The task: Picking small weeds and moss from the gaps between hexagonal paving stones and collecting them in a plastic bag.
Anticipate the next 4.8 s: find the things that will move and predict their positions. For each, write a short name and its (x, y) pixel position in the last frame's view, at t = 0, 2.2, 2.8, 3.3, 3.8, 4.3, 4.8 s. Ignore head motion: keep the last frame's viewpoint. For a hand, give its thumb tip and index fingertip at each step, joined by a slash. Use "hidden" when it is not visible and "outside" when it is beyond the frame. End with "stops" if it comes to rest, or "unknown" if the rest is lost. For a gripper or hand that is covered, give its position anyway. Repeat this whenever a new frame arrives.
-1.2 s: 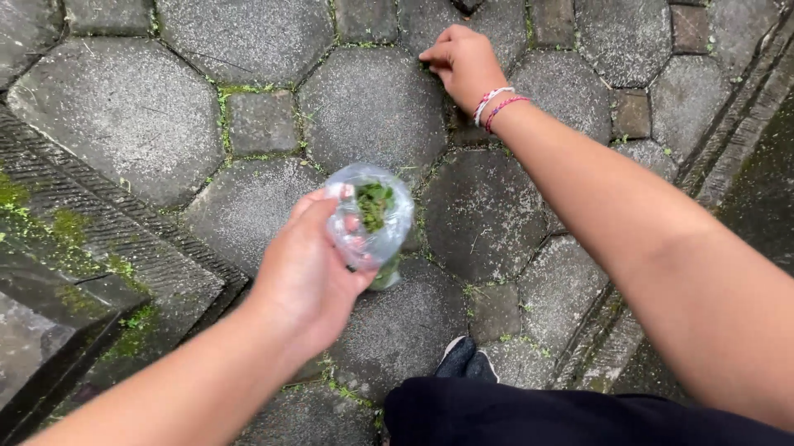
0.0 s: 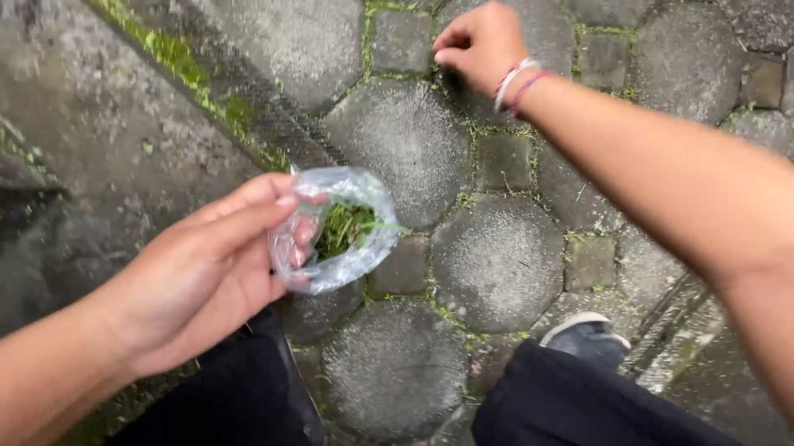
clear plastic bag of weeds: (335, 230) (359, 221) (333, 229) (339, 212) (388, 170) (397, 201) (426, 223)
left hand: (297, 208)/(314, 204) (322, 197)/(339, 195) (291, 205)/(312, 205) (300, 184)/(325, 181) (364, 142)/(385, 145) (368, 163)/(387, 167) (404, 188)/(426, 186)
right hand: (436, 62)/(438, 57) outside unknown

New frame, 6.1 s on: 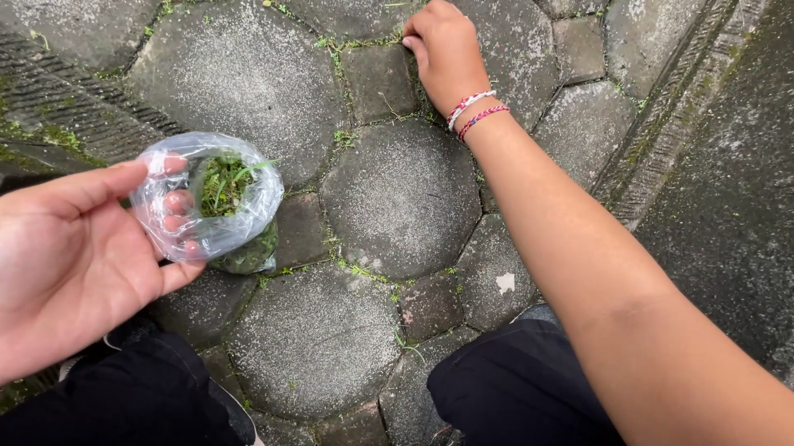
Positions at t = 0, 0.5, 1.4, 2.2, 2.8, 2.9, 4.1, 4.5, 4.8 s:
clear plastic bag of weeds: (208, 201) (209, 194) (199, 202) (204, 168) outside outside (482, 49) (460, 53) (456, 53)
left hand: (147, 160)/(202, 146) (145, 158)/(204, 146) (131, 168)/(193, 158) (127, 126)/(163, 129) outside outside (458, 30)/(460, 20) (430, 34)/(437, 18) (427, 35)/(435, 19)
right hand: (411, 37)/(408, 39) (401, 41)/(392, 38) (337, 36)/(324, 41) (278, 53)/(272, 59) outside outside outside outside outside

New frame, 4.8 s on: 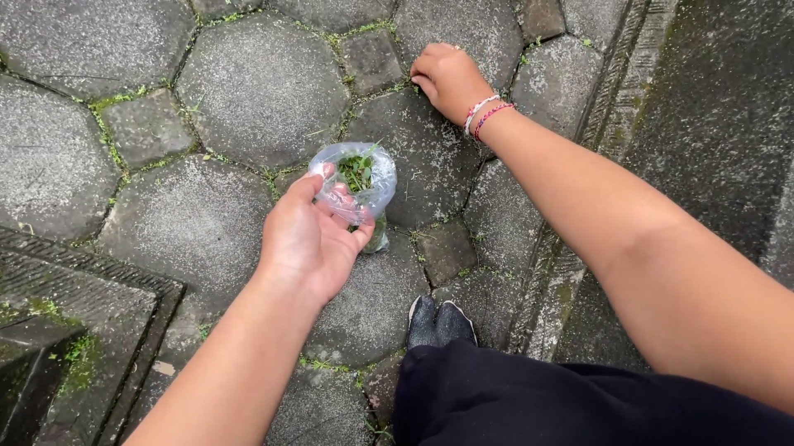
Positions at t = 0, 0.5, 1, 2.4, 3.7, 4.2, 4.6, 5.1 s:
clear plastic bag of weeds: (354, 187) (356, 188) (360, 191) (372, 158) (397, 146) (412, 145) (418, 146) (410, 147)
left hand: (323, 182)/(331, 164) (325, 182)/(334, 164) (327, 185)/(336, 172) (340, 145)/(355, 129) (368, 138)/(387, 124) (384, 136)/(401, 127) (394, 136)/(413, 125) (383, 139)/(405, 124)
right hand: (414, 77)/(414, 78) (407, 64)/(403, 69) (415, 82)/(418, 93) (518, 58)/(517, 45) (544, 36)/(546, 45) (595, 31)/(592, 41) (604, 39)/(607, 25) (565, 7)/(549, 1)

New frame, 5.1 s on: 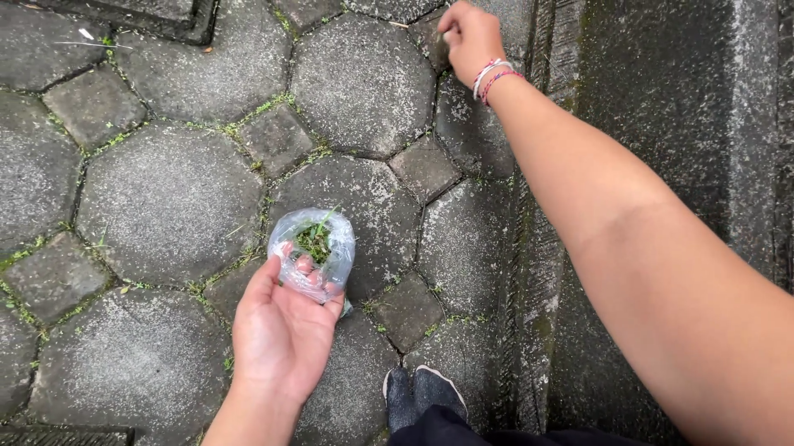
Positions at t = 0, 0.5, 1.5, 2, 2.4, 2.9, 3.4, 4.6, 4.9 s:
clear plastic bag of weeds: (313, 254) (299, 262) (259, 257) (221, 260) (251, 212) (295, 114) outside outside outside
left hand: (276, 259)/(303, 229) (256, 270)/(280, 239) (224, 263)/(230, 245) (185, 256)/(186, 251) (177, 218)/(212, 192) (236, 80)/(229, 78) outside outside outside
right hand: (466, 34)/(447, 33) (434, 53)/(425, 49) (267, 253)/(255, 255) (224, 242)/(228, 200) (281, 149)/(259, 143) (297, 84)/(326, 65) outside outside outside

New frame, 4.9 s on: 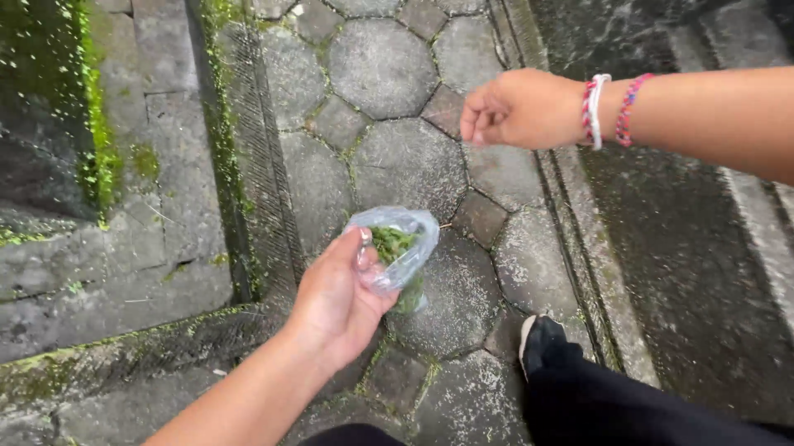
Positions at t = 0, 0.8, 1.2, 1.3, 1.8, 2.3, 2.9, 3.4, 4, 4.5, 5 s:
clear plastic bag of weeds: (393, 251) (330, 310) (343, 332) (347, 330) (341, 386) (371, 378) (389, 381) (392, 381) (388, 369) (360, 327) (355, 330)
left hand: (355, 229)/(384, 221) (297, 310)/(301, 319) (312, 337)/(316, 344) (316, 336)/(320, 344) (311, 397)/(320, 393) (341, 387)/(343, 395) (360, 384)/(366, 376) (364, 384)/(369, 378) (359, 369)/(365, 372) (331, 328)/(341, 320) (325, 320)/(322, 331)
right hand: (481, 144)/(469, 148) (367, 95)/(356, 96) (358, 95)/(358, 97) (359, 94)/(359, 96) (453, 52)/(445, 56) (446, 62)/(445, 65) (369, 140)/(364, 135) (356, 141)/(355, 142) (344, 135)/(346, 138) (339, 213)/(343, 213) (376, 306)/(358, 327)

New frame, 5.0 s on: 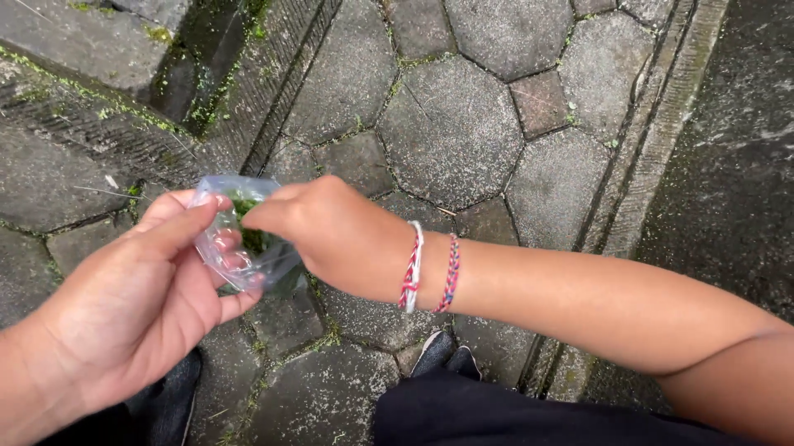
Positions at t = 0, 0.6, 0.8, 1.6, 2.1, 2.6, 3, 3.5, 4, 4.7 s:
clear plastic bag of weeds: (248, 235) (260, 233) (275, 237) (270, 238) (269, 241) (292, 290) (294, 303) (292, 297) (327, 208) (485, 205)
left hand: (218, 196)/(205, 206) (226, 201)/(224, 207) (225, 206)/(223, 210) (227, 209)/(225, 214) (229, 209)/(220, 217) (257, 257)/(237, 275) (264, 271)/(242, 295) (260, 266)/(255, 276) (300, 174)/(309, 180) (473, 172)/(484, 179)
right hand: (297, 230)/(257, 236) (268, 238)/(288, 240) (315, 161)/(291, 159) (372, 118)/(359, 114) (376, 109)/(363, 115) (390, 136)/(388, 135) (385, 171)/(381, 164) (395, 167)/(386, 167) (351, 199)/(349, 197) (604, 135)/(606, 126)

